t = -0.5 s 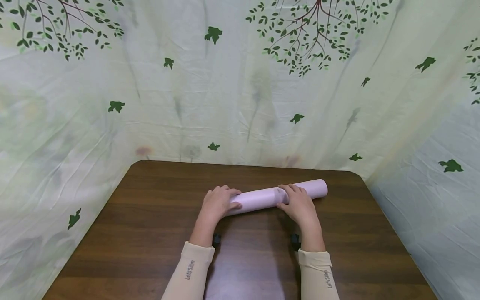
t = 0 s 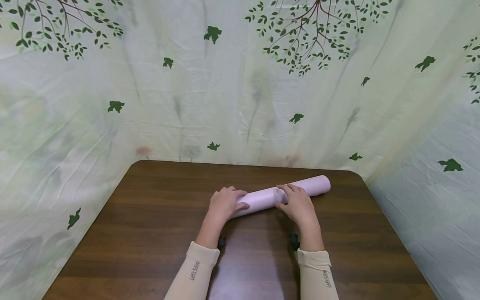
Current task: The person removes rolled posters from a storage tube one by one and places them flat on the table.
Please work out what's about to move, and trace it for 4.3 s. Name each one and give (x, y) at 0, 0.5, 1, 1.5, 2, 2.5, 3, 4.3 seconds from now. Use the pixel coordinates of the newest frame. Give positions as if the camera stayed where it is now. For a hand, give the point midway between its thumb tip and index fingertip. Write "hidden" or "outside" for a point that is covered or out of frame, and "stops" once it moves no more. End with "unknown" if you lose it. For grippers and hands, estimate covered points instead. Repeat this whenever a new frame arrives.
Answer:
pink storage tube: (278, 196) (282, 196) (285, 195) (287, 196) stops
left hand: (241, 200) (246, 200) (248, 200) (251, 200) (252, 201) (248, 200) (230, 203) (228, 213)
right hand: (271, 195) (266, 196) (257, 200) (252, 202) stops

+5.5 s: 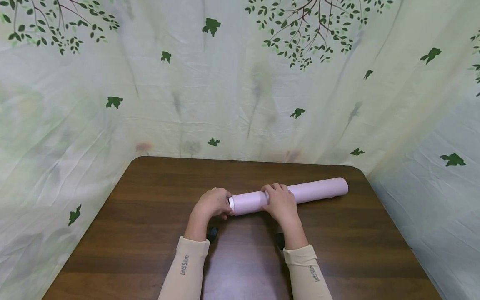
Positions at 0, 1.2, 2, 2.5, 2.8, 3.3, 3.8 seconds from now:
left hand: (225, 211) (224, 211) (222, 210) (220, 210) (219, 209) (217, 209) (215, 209)

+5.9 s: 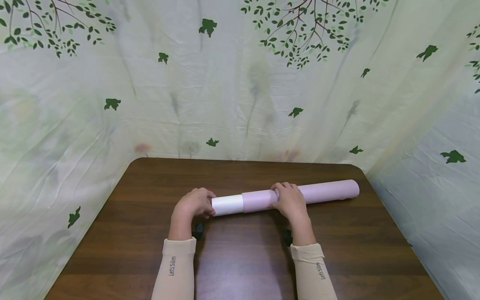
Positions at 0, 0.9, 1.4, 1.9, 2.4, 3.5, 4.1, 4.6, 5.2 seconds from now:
pink storage tube: (301, 194) (303, 195) (304, 195) (305, 195) (304, 195) (307, 195) (308, 195) (309, 195) (312, 196)
left hand: (209, 208) (205, 208) (203, 207) (200, 206) (198, 207) (192, 206) (189, 206) (186, 207) (184, 207)
right hand: (263, 198) (265, 197) (265, 197) (266, 197) (267, 197) (269, 197) (270, 196) (270, 196) (275, 196)

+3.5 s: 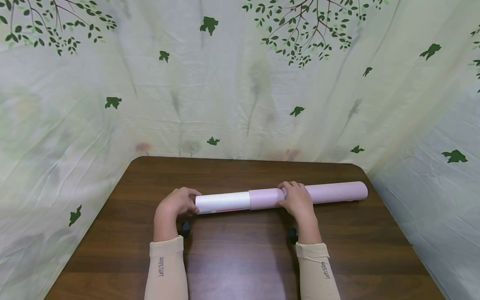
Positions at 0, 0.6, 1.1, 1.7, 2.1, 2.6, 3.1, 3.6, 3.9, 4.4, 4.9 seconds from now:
pink storage tube: (308, 194) (309, 194) (310, 194) (313, 195) (314, 195) (314, 195) (315, 195) (316, 196) (318, 196) (322, 196) (324, 198)
left hand: (193, 205) (189, 205) (187, 205) (185, 205) (183, 205) (177, 205) (177, 206) (174, 207) (170, 207) stops
right hand: (270, 196) (271, 196) (271, 195) (275, 195) (276, 196) (276, 195) (278, 195) (278, 196) (281, 196) (284, 196) (286, 197)

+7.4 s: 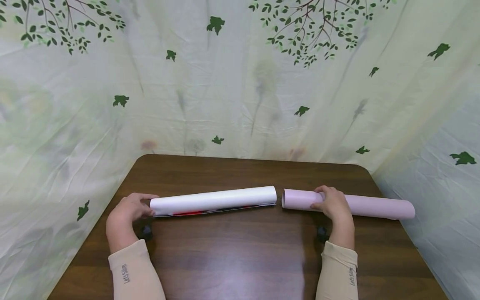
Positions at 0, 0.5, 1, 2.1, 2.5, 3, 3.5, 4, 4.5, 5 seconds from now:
pink storage tube: (347, 205) (350, 208) (350, 214) (351, 216) (350, 216) (349, 217) (349, 218) (349, 216) (343, 209) (333, 201)
left hand: (148, 207) (149, 206) (153, 205) (157, 203) stops
right hand: (305, 198) (306, 195) (306, 193) (320, 198) (345, 211) (376, 236) (377, 236) (376, 234) (370, 225) (360, 215)

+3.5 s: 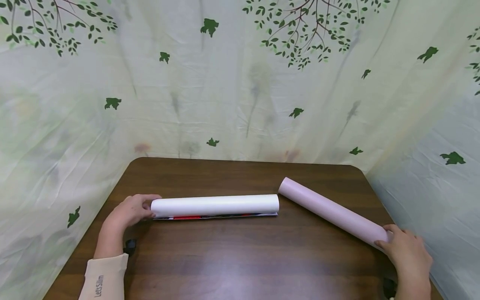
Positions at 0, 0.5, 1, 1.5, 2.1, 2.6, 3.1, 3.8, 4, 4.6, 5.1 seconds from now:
pink storage tube: (344, 218) (344, 216) (338, 210) (328, 202) (316, 193) (308, 189) (299, 183) (284, 176) (280, 174) (271, 170) (265, 167)
right hand: (371, 236) (371, 234) (365, 225) (355, 215) (343, 206) (335, 198) (324, 190) (310, 180) (307, 178) (297, 172) (290, 169)

